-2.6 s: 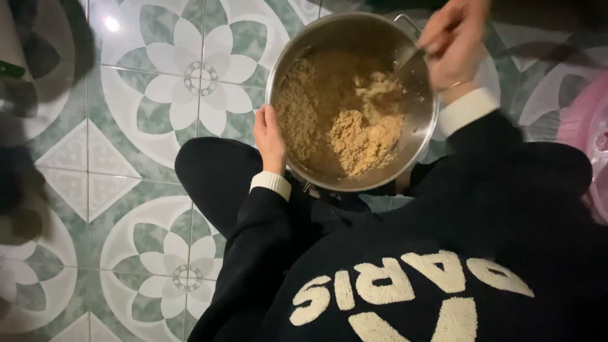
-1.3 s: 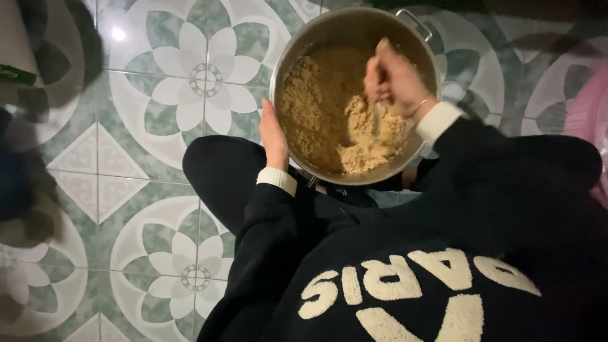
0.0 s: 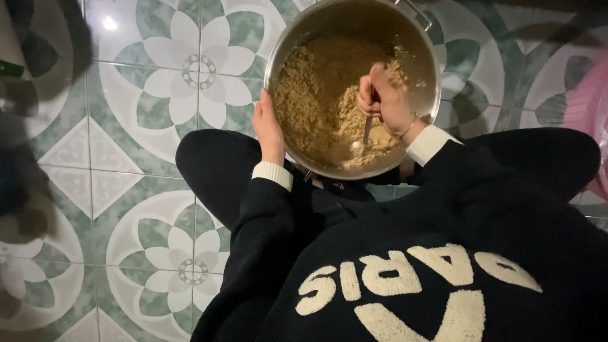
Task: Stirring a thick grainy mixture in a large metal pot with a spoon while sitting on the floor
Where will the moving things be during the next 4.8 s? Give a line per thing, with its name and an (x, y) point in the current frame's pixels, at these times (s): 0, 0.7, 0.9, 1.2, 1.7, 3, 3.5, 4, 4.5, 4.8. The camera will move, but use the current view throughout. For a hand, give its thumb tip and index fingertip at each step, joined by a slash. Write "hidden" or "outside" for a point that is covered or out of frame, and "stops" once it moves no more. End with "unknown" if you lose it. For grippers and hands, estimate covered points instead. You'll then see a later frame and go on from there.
long metal spoon: (368, 125) (386, 107) (387, 83) (397, 91) (404, 93) (343, 91) (334, 84) (356, 69) (360, 65) (374, 95)
left hand: (262, 93)/(266, 116) (263, 93)/(267, 116) (262, 93)/(274, 108) (263, 92)/(269, 113) (263, 92)/(272, 111) (261, 93)/(274, 104) (263, 92)/(276, 98) (263, 92)/(275, 94) (264, 93)/(271, 93) (266, 93)/(277, 97)
right hand: (376, 67)/(370, 104) (398, 19)/(388, 62) (418, 3)/(400, 41) (410, 13)/(397, 57) (425, 2)/(414, 45) (374, 19)/(352, 62) (355, 11)/(341, 57) outside/(363, 37) outside/(368, 21) (371, 15)/(369, 61)

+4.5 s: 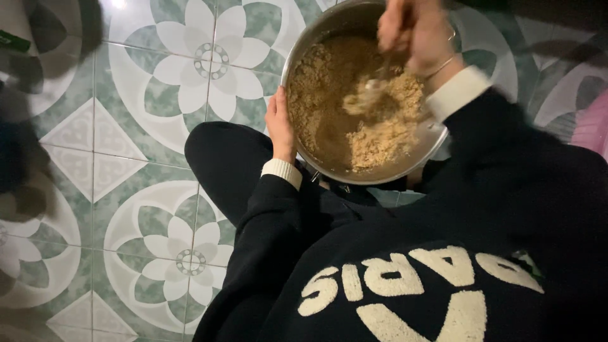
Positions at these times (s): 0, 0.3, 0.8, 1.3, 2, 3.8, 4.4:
long metal spoon: (384, 71) (393, 101) (395, 106) (384, 105) (417, 84) (391, 42) (445, 74)
left hand: (280, 90)/(286, 89) (281, 90)/(292, 94) (280, 90)/(291, 98) (278, 89)/(290, 98) (281, 91)/(290, 92) (279, 91)/(287, 92) (124, 204)/(132, 202)
right hand: outside/(396, 26) (400, 21)/(392, 67) (407, 21)/(396, 75) (397, 35)/(389, 78) outside/(442, 33) outside/(418, 27) outside/(483, 44)

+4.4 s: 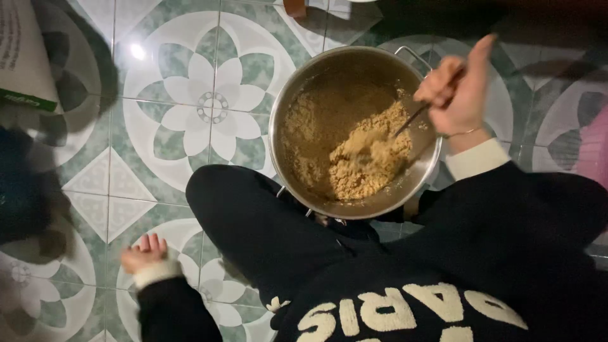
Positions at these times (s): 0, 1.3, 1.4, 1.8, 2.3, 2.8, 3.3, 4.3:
long metal spoon: (414, 115) (372, 88) (359, 86) (333, 112) (411, 96) (348, 92) (381, 128) (366, 141)
left hand: (132, 245)/(140, 242) (263, 142)/(272, 139) (262, 143)/(275, 142) (262, 142)/(274, 143) (263, 138)/(267, 136) (263, 139)/(268, 139) stops
right hand: (486, 47)/(446, 86) (426, 62)/(401, 81) (403, 58)/(383, 79) (366, 63)/(350, 95) (505, 47)/(452, 75) (403, 61)/(373, 82) (397, 76)/(403, 97) (388, 101)/(394, 125)

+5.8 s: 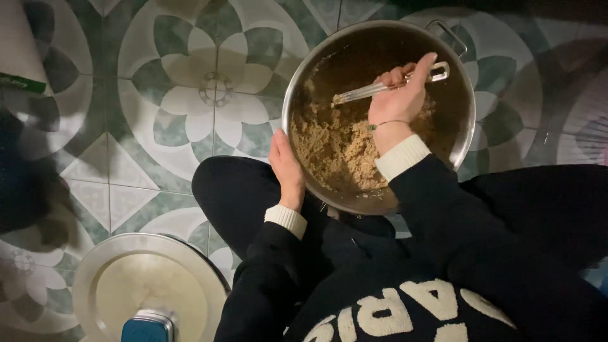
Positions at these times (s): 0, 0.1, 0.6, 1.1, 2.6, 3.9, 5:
long metal spoon: (366, 91) (366, 91) (373, 125) (372, 88) (373, 104) (394, 111) (365, 108)
right hand: (436, 59)/(413, 78) (435, 55)/(408, 76) (423, 66)/(405, 95) (462, 57)/(421, 74) (463, 58)/(425, 83) (478, 57)/(433, 82) (436, 61)/(400, 84)

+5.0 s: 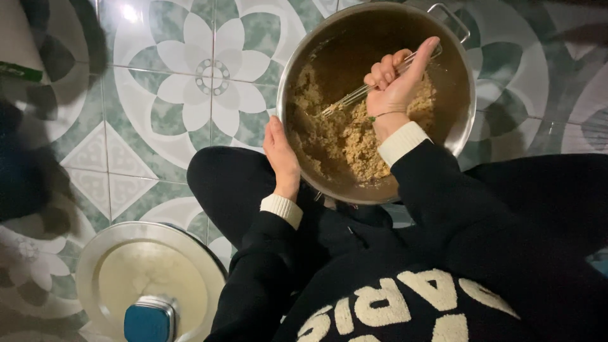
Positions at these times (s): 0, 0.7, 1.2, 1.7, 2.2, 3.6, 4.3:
long metal spoon: (359, 94) (399, 123) (342, 66) (319, 125) (410, 83) (426, 73) (376, 126)
right hand: (433, 44)/(395, 69) (455, 41)/(425, 81) (375, 2)/(364, 26) (314, 116)/(323, 135) outside/(428, 24) outside/(470, 38) (410, 63)/(395, 100)

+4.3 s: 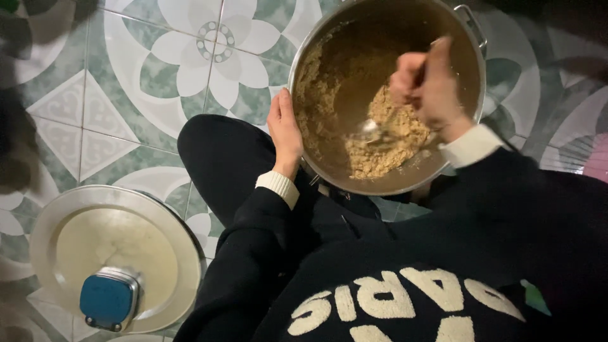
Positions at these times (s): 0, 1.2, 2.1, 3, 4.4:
long metal spoon: (394, 109) (366, 125) (359, 104) (440, 91) (429, 73)
right hand: (445, 45)/(416, 86) (361, 103)/(365, 131) (357, 81)/(359, 116) (486, 14)/(455, 60) outside/(475, 29)

